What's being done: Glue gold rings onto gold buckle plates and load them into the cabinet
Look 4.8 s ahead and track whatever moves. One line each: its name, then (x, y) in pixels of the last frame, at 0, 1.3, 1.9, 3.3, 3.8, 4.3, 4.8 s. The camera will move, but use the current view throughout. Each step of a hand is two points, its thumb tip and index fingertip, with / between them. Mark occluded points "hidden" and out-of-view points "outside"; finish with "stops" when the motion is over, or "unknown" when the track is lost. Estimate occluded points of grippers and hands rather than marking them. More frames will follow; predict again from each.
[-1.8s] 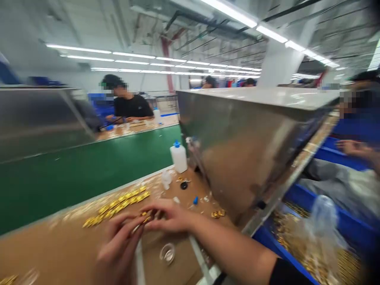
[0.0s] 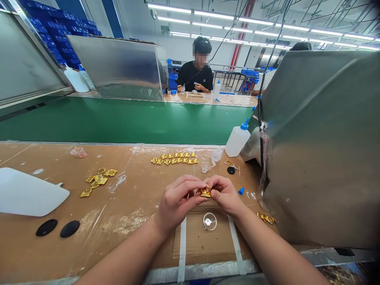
gold buckle plate with ring: (205, 192) (204, 190) (205, 190) (208, 199) stops
left hand: (205, 197)/(206, 189) (204, 195)/(206, 188) (203, 194)/(205, 188) (205, 202)/(210, 195) stops
right hand: (209, 194)/(207, 191) (208, 193)/(205, 190) (207, 195)/(204, 190) (211, 207)/(208, 203) stops

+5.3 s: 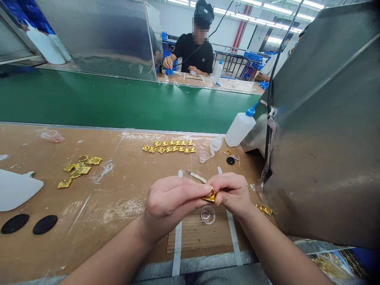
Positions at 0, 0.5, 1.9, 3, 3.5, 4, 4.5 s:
gold buckle plate with ring: (210, 196) (210, 195) (210, 195) (211, 196) (209, 186) (202, 174) (203, 175)
left hand: (206, 199)/(213, 193) (206, 199)/(212, 192) (206, 199)/(214, 194) (206, 199)/(216, 196) (205, 192)/(213, 183) (201, 175)/(196, 174) (202, 173)/(196, 181)
right hand: (214, 206)/(209, 199) (214, 206)/(209, 199) (213, 205)/(212, 193) (213, 206)/(211, 194) (209, 195)/(212, 184) (202, 180)/(200, 170) (201, 185)/(203, 169)

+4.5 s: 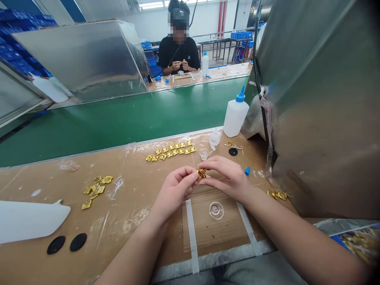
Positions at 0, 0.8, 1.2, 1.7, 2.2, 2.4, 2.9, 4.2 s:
gold buckle plate with ring: (201, 173) (199, 176) (199, 175) (201, 181) (203, 189) stops
left hand: (200, 172)/(197, 181) (197, 173)/(199, 183) (196, 171)/(198, 181) (203, 182)/(202, 179) (205, 190)/(203, 188) (205, 191)/(202, 190) (205, 192)/(202, 192) (207, 194)/(205, 190)
right hand: (201, 184)/(199, 168) (204, 182)/(195, 173) (203, 180)/(195, 171) (205, 188)/(197, 177) (208, 195)/(199, 181) stops

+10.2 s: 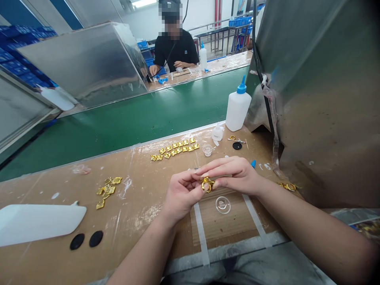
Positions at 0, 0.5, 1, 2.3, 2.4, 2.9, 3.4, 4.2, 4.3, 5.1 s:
gold buckle plate with ring: (207, 184) (207, 185) (207, 185) (207, 184) (207, 184) (207, 184) (209, 183) (211, 187) (211, 187) (204, 168)
left hand: (212, 188)/(208, 185) (211, 188)/(207, 186) (211, 188)/(207, 186) (211, 187)/(207, 185) (210, 188)/(207, 186) (210, 187)/(207, 185) (212, 187)/(208, 185) (213, 188)/(211, 181) (213, 189)/(212, 181) (206, 176)/(206, 164)
right hand: (214, 189)/(205, 178) (214, 189)/(205, 178) (214, 189)/(205, 178) (214, 188)/(205, 177) (214, 188)/(205, 177) (213, 188)/(205, 177) (215, 186)/(204, 175) (216, 190)/(206, 179) (216, 190)/(207, 181) (207, 169)/(211, 173)

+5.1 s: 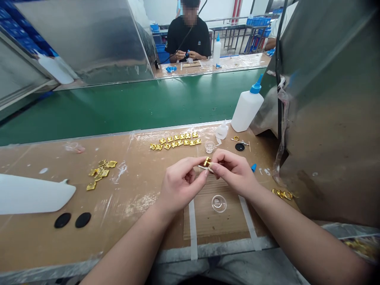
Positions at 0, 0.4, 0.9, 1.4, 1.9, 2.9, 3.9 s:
gold buckle plate with ring: (206, 164) (207, 165) (207, 175) (209, 181) (209, 182) (208, 186) (208, 189)
left hand: (207, 172)/(208, 160) (209, 172)/(209, 161) (211, 182)/(210, 178) (217, 187)/(209, 184) (217, 190)/(209, 186) (217, 194)/(209, 188) (218, 198)/(209, 190)
right hand: (209, 165)/(212, 170) (212, 163)/(214, 170) (209, 172)/(215, 181) (210, 177)/(219, 186) (212, 180)/(221, 186) (212, 184)/(220, 190) (213, 187)/(220, 192)

